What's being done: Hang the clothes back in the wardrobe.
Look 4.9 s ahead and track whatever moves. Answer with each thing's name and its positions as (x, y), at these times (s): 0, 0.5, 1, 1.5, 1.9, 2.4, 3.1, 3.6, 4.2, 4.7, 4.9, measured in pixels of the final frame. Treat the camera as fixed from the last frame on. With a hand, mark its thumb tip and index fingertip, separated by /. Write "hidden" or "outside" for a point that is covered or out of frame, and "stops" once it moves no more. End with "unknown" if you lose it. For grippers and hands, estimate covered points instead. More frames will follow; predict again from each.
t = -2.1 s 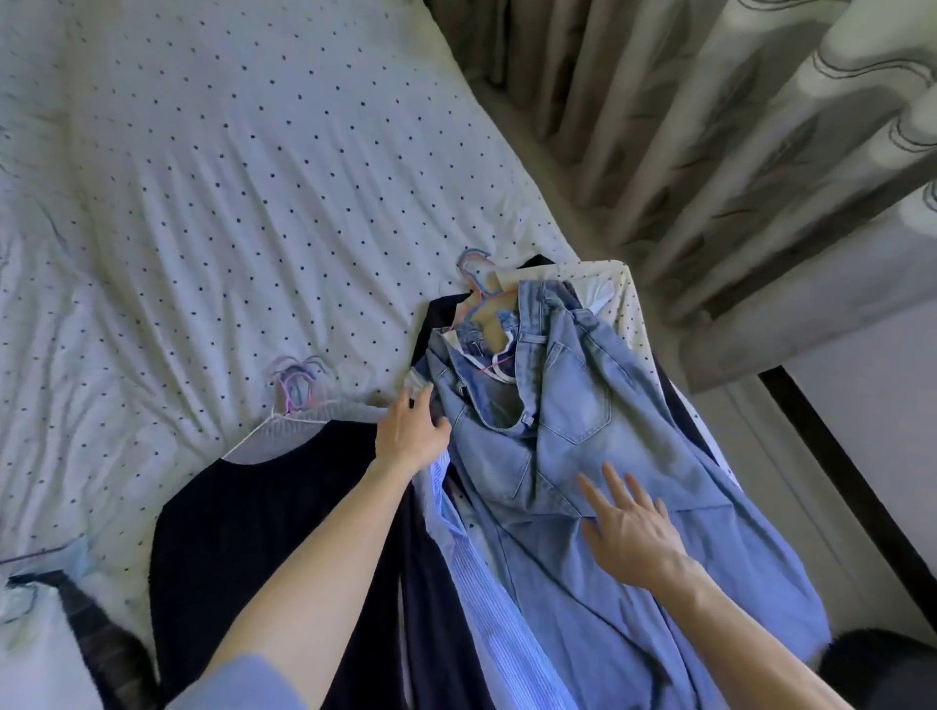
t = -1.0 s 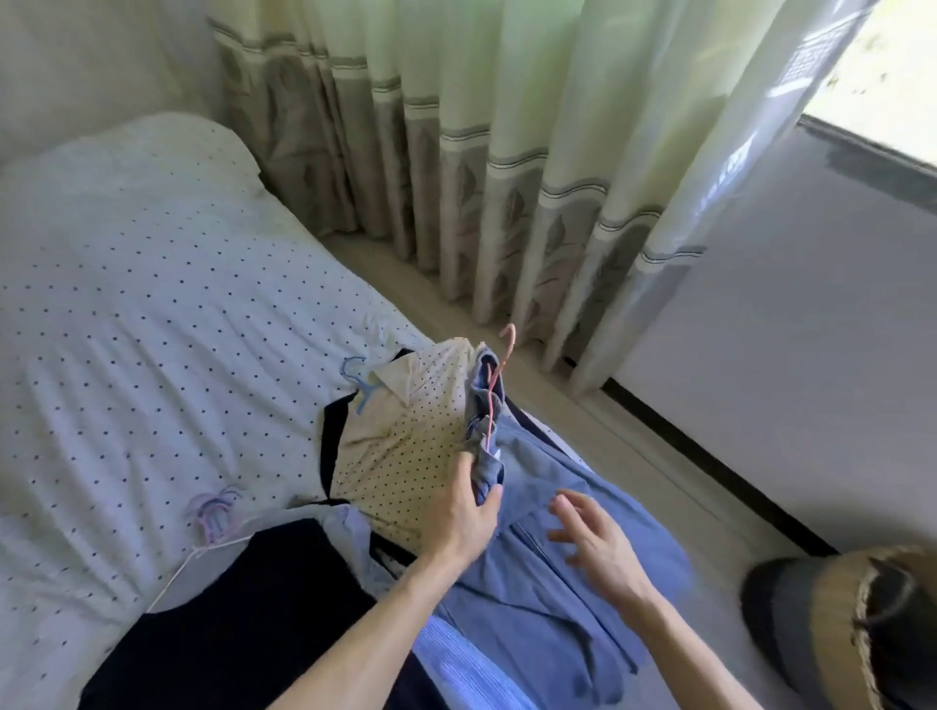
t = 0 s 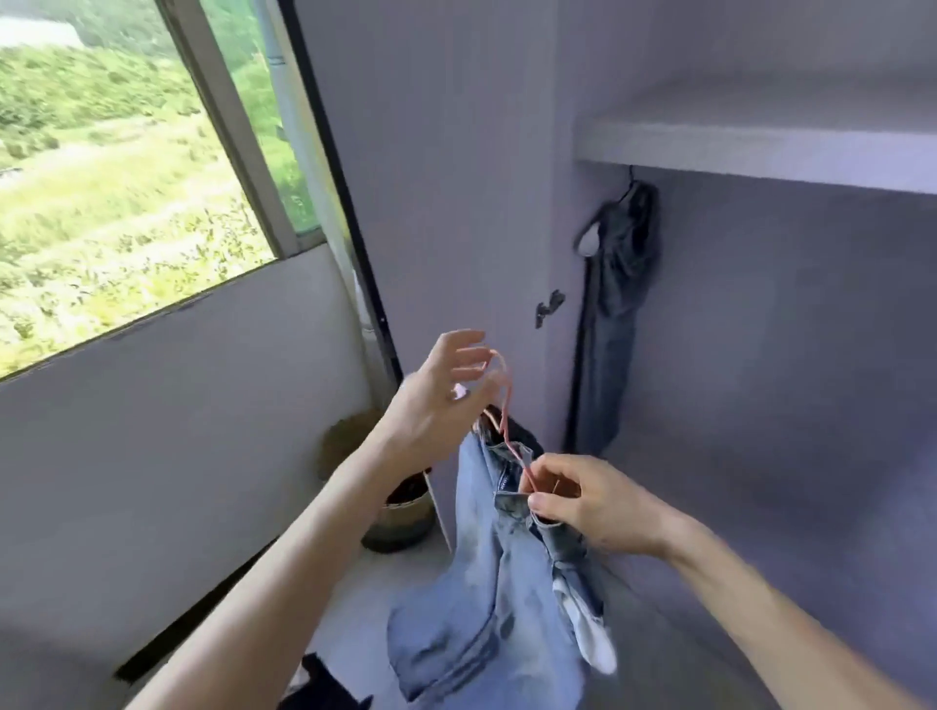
light blue jeans on pink hanger: (505, 586) (682, 506) (659, 457) (606, 404) (645, 343) (649, 289) (630, 295) stops
left hand: (502, 377)/(492, 342) (661, 334)/(624, 349) (770, 268)/(738, 280) (634, 221)/(643, 202) (527, 191)/(542, 148) (527, 186)/(547, 143) (522, 183)/(542, 141) (499, 244)/(516, 198) outside outside outside
right hand: (529, 500)/(527, 502) (696, 436)/(680, 433) (750, 476)/(759, 477) (652, 393)/(650, 366) (648, 290)/(652, 284) (637, 240)/(642, 234) (610, 249)/(617, 243) (590, 258)/(591, 245) (370, 550)/(334, 528) outside outside

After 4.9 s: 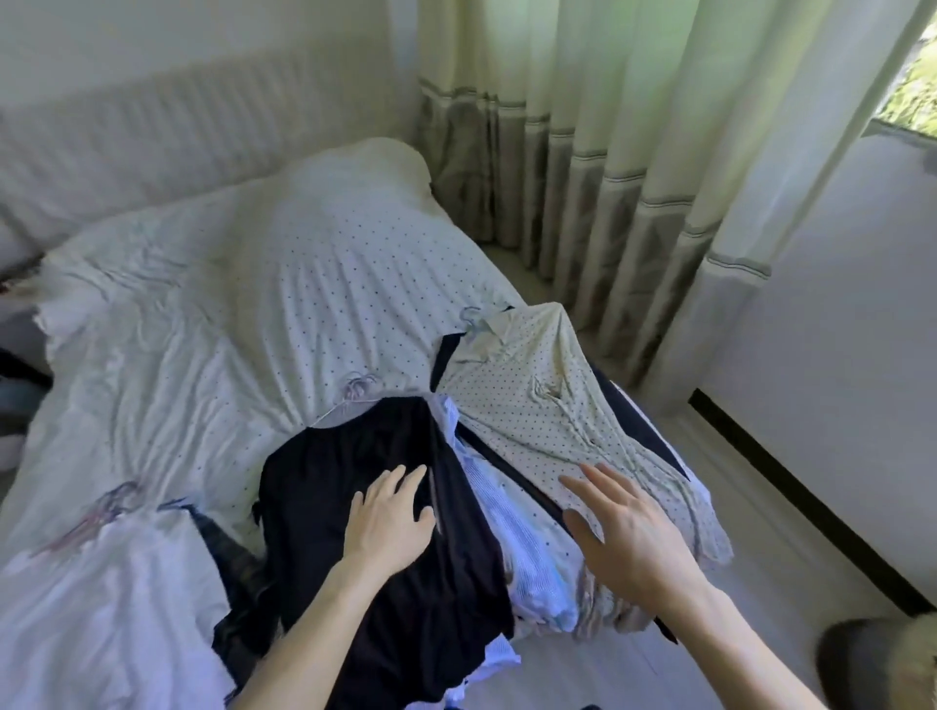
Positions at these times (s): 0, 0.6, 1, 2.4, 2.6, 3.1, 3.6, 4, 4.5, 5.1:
cream polka-dot blouse on blue hanger: (556, 410) (556, 410) (556, 410) (638, 451) (742, 535) outside hidden hidden hidden hidden
left hand: (427, 501)/(417, 459) (479, 435)/(470, 411) (462, 378)/(452, 366) (638, 362)/(641, 340) (884, 434)/(902, 421) unknown
right hand: (566, 507)/(560, 464) (564, 441)/(563, 420) (552, 431)/(555, 408) (676, 436)/(668, 433) (860, 539)/(848, 520) unknown

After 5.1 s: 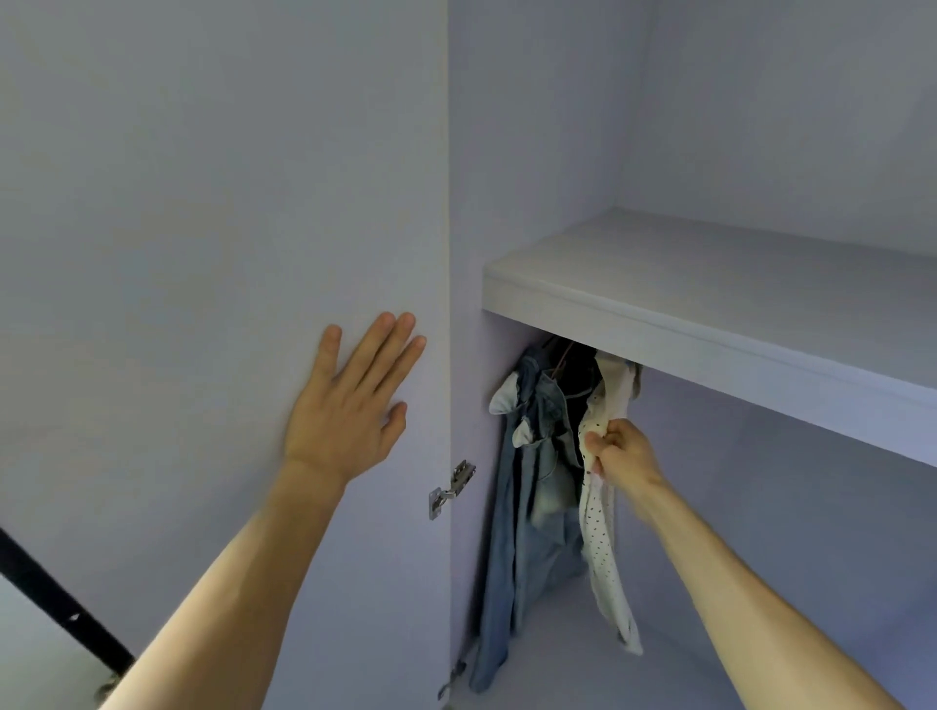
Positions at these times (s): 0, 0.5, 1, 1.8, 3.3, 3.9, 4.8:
cream polka-dot blouse on blue hanger: (600, 490) (565, 501) (562, 493) stops
left hand: (402, 395)/(418, 331) (399, 396)/(414, 332) (373, 541)/(371, 465) unknown
right hand: (590, 434)/(595, 439) (554, 455)/(566, 452) (524, 547)/(524, 506) unknown

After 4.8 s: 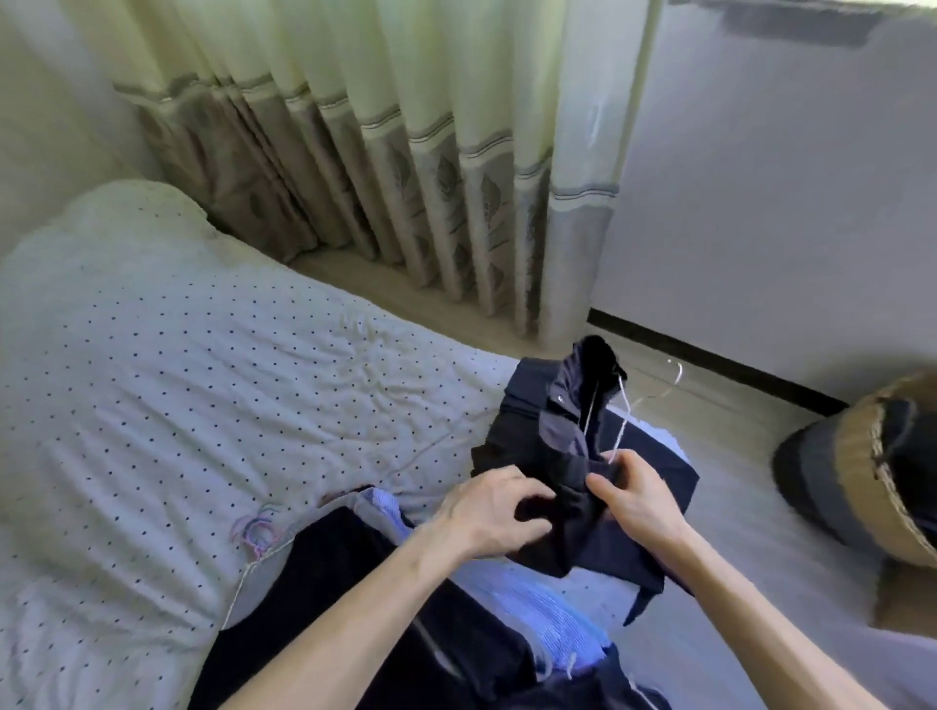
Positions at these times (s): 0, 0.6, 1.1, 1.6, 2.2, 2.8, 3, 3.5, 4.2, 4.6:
black gathered blouse on white hanger: (571, 468) outside hidden hidden hidden hidden hidden hidden hidden hidden
right hand: (589, 479)/(596, 471) outside unknown

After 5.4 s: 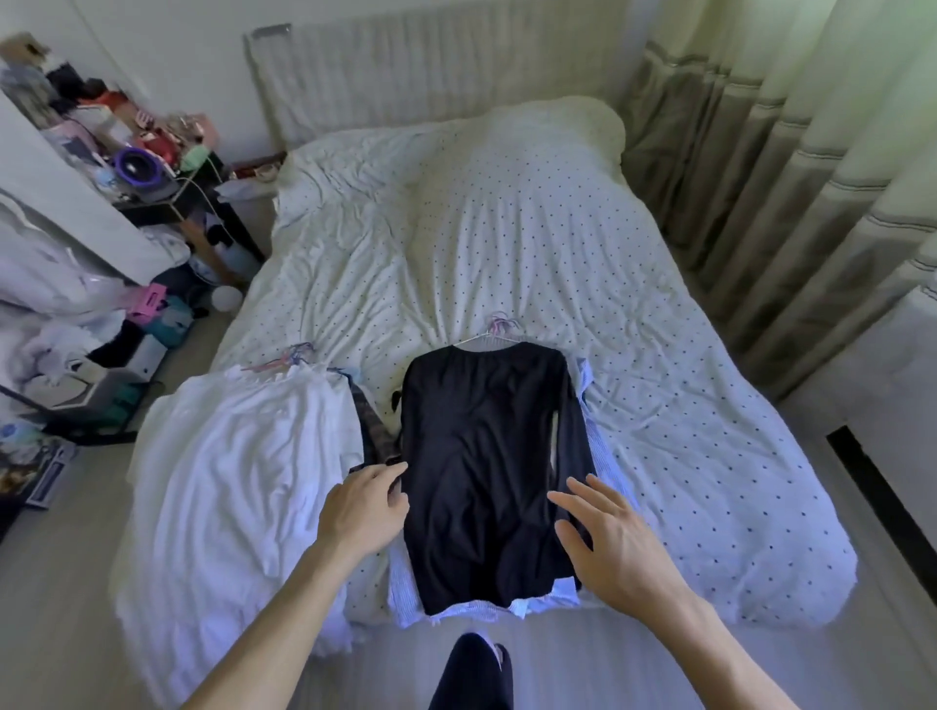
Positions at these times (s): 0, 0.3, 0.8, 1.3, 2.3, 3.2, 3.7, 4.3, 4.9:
black long-sleeved top on wire hanger: (483, 468) (483, 468) (483, 468) (485, 463) (514, 499) outside hidden hidden hidden
left hand: (398, 487)/(404, 457) (418, 467)/(422, 446) (438, 378)/(439, 367) (438, 353)/(433, 350) (549, 458)/(565, 453) unknown
right hand: (561, 515)/(549, 481) (530, 487)/(525, 463) (508, 426)/(516, 409) (503, 429)/(517, 420) (585, 483)/(589, 478) unknown

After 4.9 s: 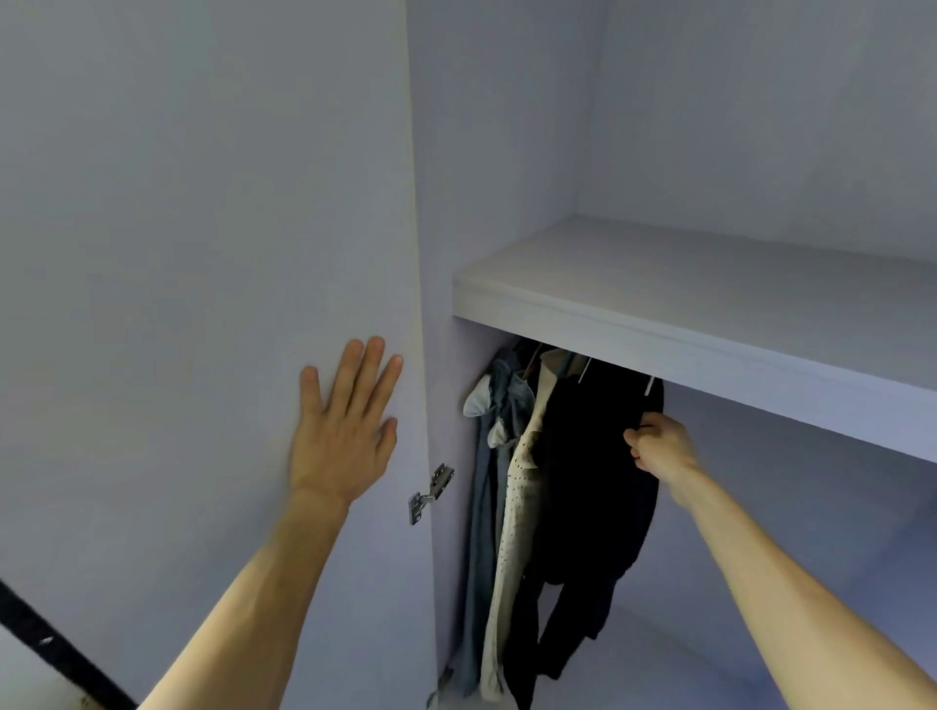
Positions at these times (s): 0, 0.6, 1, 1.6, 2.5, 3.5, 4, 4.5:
left hand: (391, 412)/(389, 353) (390, 419)/(387, 351) outside/(326, 635) unknown
right hand: (628, 433)/(628, 416) (603, 454)/(615, 425) (496, 658)/(480, 636) unknown

